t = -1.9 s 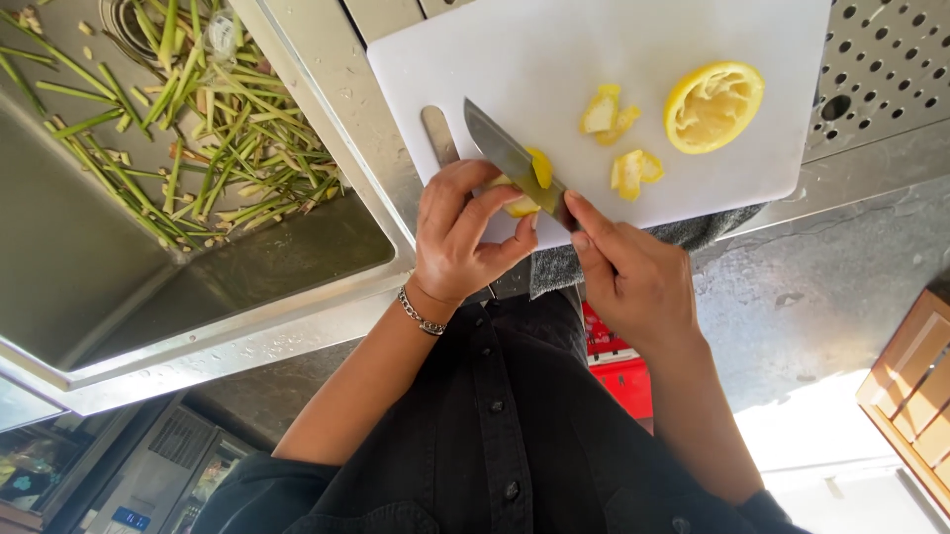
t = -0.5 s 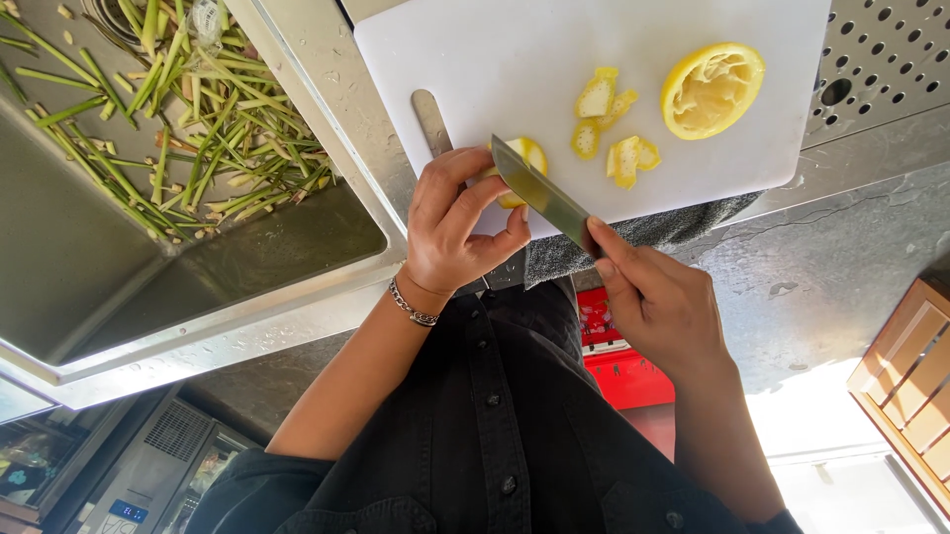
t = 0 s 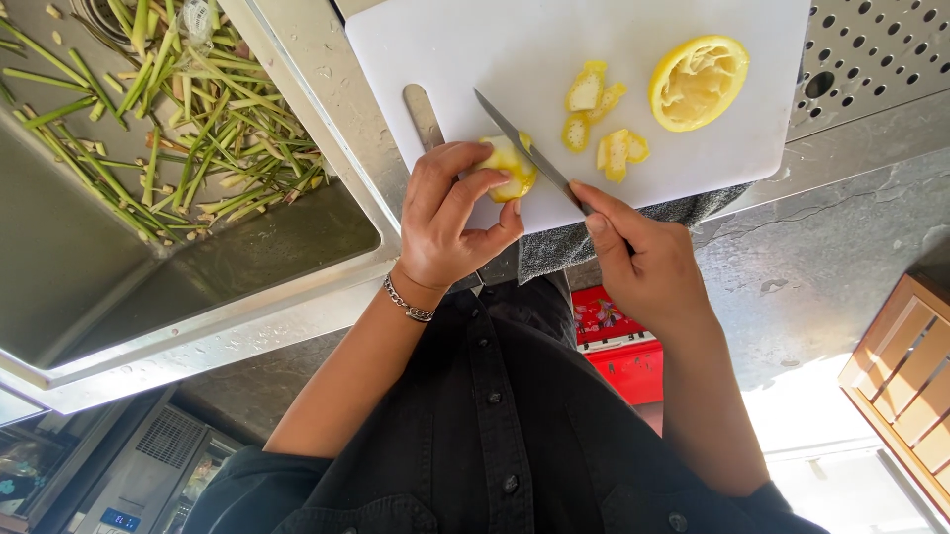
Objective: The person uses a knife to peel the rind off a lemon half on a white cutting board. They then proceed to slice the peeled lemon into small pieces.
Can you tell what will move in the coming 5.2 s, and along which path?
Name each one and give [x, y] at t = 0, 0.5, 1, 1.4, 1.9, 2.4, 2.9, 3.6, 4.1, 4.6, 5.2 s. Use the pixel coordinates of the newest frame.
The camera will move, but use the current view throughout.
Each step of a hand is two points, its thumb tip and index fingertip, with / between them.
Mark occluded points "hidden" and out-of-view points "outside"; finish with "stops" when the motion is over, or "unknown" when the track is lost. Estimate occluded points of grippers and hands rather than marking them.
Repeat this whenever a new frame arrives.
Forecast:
kitchen knife: [552, 175] [585, 216] [545, 234] [538, 215] [534, 209] [561, 205] [536, 216] [529, 210] [522, 194] [526, 197] [524, 186]
partly peeled lemon half: [506, 166] [510, 166] [508, 164] [508, 160] [507, 158] [506, 154] [503, 156] [503, 155] [507, 148] stops
right hand: [600, 223]/[574, 191] [611, 280]/[591, 245] [575, 282]/[567, 247] [577, 262]/[564, 227] [572, 254]/[563, 219] [597, 255]/[586, 220] [580, 261]/[567, 225] [568, 251]/[558, 215] [562, 245]/[557, 210] [560, 246]/[558, 212] [565, 240]/[564, 205]

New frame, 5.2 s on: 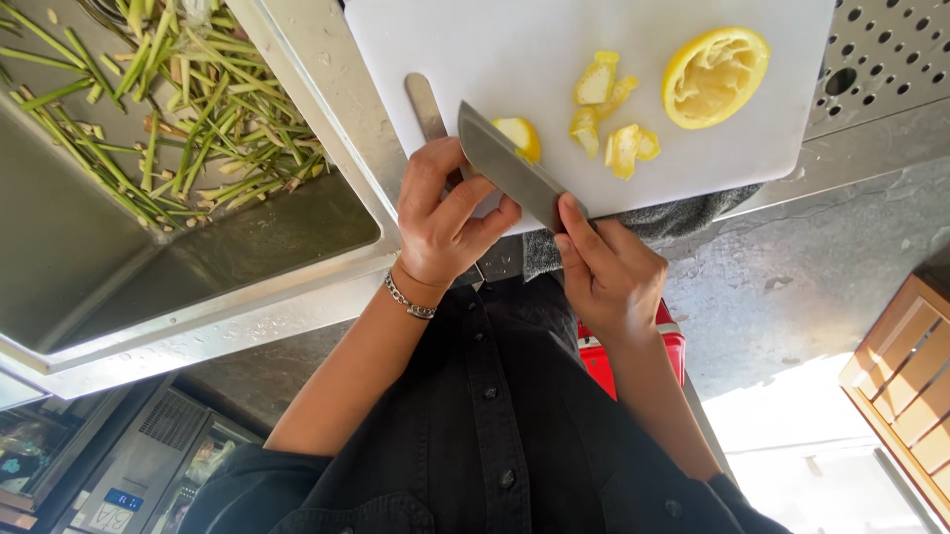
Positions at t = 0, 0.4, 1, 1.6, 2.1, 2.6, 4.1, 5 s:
kitchen knife: [528, 187] [559, 200] [546, 205] [540, 192] [539, 178] [535, 157] [537, 204] [536, 188]
left hand: [512, 182]/[500, 187] [516, 178]/[510, 181] [521, 181]/[510, 179] [526, 179]/[513, 178] [527, 184]/[517, 178] [525, 187]/[518, 177] [509, 180]/[500, 190] [514, 177]/[504, 184]
right hand: [569, 243]/[568, 207] [590, 243]/[583, 204] [582, 256]/[567, 217] [577, 246]/[567, 205] [574, 231]/[561, 189] [585, 217]/[563, 179] [573, 257]/[566, 219] [566, 243]/[558, 203]

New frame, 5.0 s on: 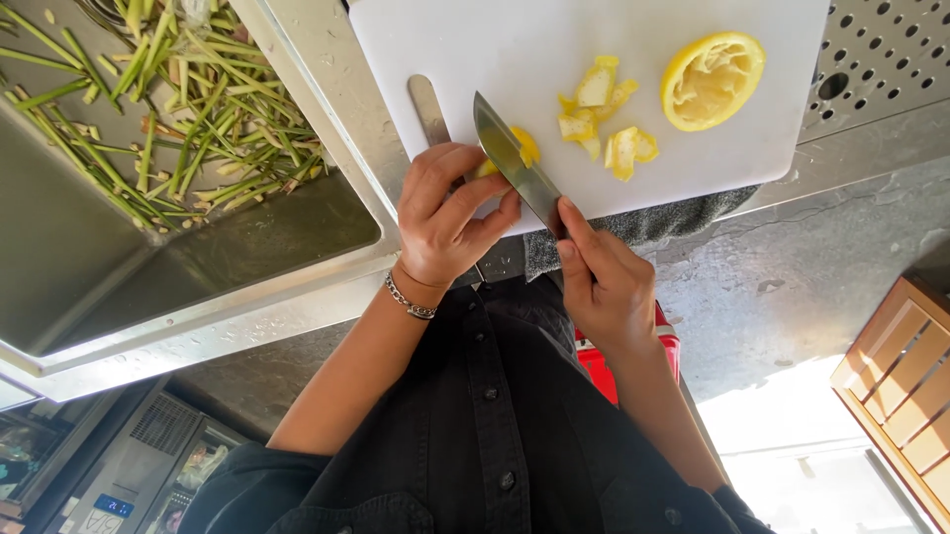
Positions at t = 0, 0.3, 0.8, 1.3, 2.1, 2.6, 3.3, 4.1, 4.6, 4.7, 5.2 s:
kitchen knife: [536, 187] [532, 176] [540, 172] [565, 211] [531, 215] [527, 204] [520, 184] [531, 171] [542, 172] [539, 164] [572, 208]
right hand: [566, 241]/[558, 201] [567, 231]/[557, 190] [578, 234]/[560, 196] [596, 257]/[572, 228] [559, 269]/[554, 233] [562, 257]/[557, 219] [555, 239]/[553, 199] [568, 225]/[558, 184] [579, 230]/[565, 193] [580, 232]/[562, 196] [598, 250]/[578, 220]

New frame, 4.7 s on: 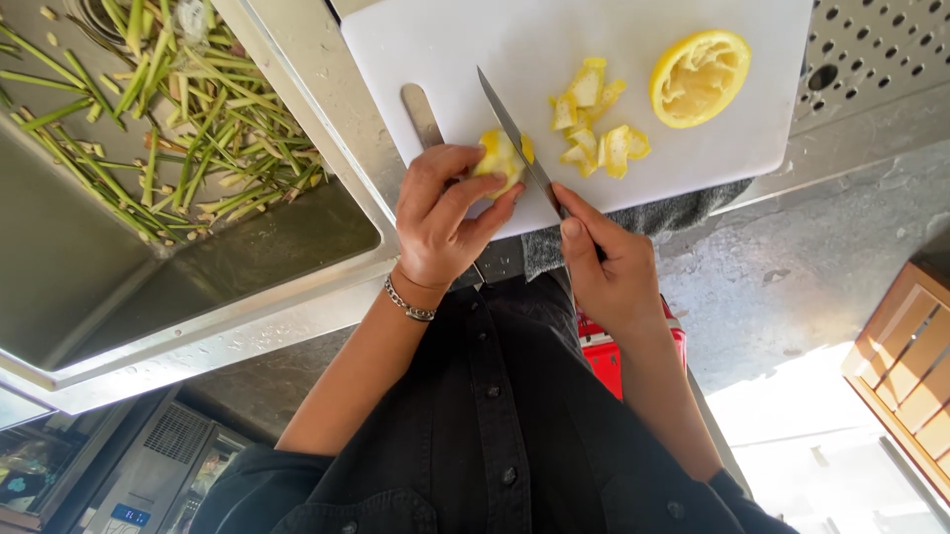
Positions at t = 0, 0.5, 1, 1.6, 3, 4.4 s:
kitchen knife: [531, 163] [566, 205] [548, 216] [543, 207] [533, 190] [561, 189]
right hand: [574, 229]/[555, 194] [593, 246]/[573, 217] [584, 273]/[575, 238] [581, 261]/[570, 224] [568, 238]/[558, 198] [603, 241]/[582, 209]

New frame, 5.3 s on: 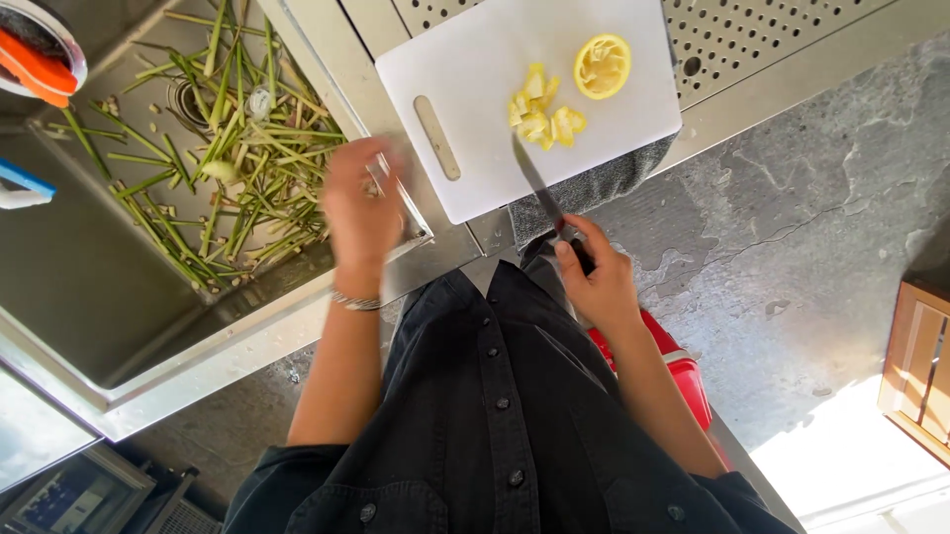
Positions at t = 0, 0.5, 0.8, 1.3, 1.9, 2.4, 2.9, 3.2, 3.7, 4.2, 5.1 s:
kitchen knife: [551, 205] [659, 206] [660, 201] [610, 197] [550, 199] [509, 197] [505, 188] [505, 186] [502, 181] [504, 173] [513, 160]
squeezed yellow lemon half: [601, 67] [601, 67] [601, 67] [535, 80] [474, 161] [490, 160] stops
pile of lemon peel pieces: [542, 110] [552, 91] [546, 86] [532, 92] stops
left hand: [387, 151]/[381, 141] [586, 94]/[558, 53] [582, 88]/[589, 17] [564, 114]/[545, 53] [467, 155]/[464, 134] [500, 178]/[483, 165] [497, 177]/[481, 176] [500, 177]/[481, 178] [503, 174]/[483, 177] [499, 174]/[484, 173] [501, 178]/[489, 164]
right hand: [561, 246]/[562, 219] [656, 245]/[660, 223] [659, 243]/[661, 218] [616, 241]/[620, 217] [570, 236]/[564, 210] [536, 234]/[525, 210] [534, 224]/[525, 199] [534, 220]/[526, 197] [536, 211]/[526, 189] [539, 205]/[526, 180] [546, 192]/[528, 169]

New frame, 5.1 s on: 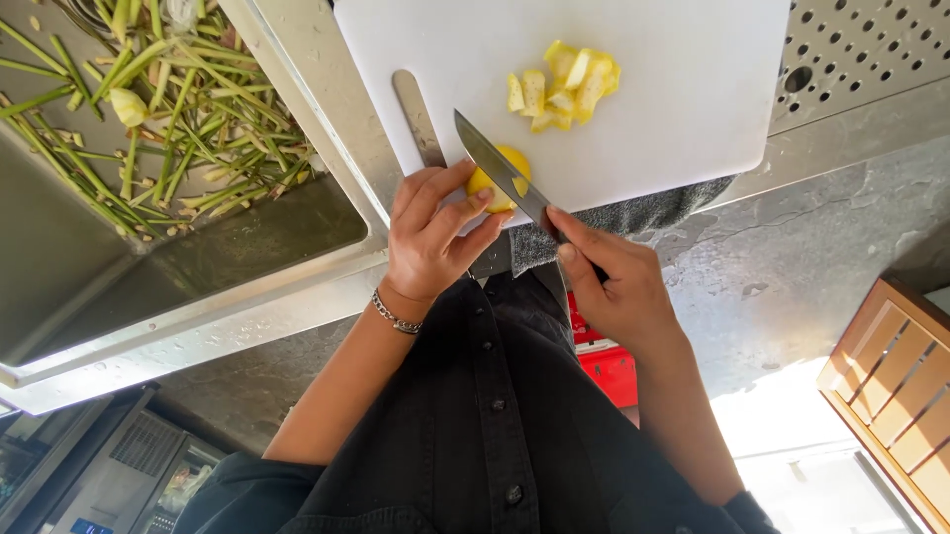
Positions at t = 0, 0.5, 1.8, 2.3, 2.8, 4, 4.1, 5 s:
kitchen knife: [527, 194] [521, 225] [498, 196] [503, 192] [511, 190] [506, 218] [504, 215] [495, 182]
right hand: [566, 246]/[546, 212] [554, 272]/[541, 238] [543, 247]/[527, 212] [544, 241]/[527, 203] [552, 239]/[536, 203] [545, 266]/[531, 231] [543, 261]/[529, 225] [538, 237]/[522, 199]

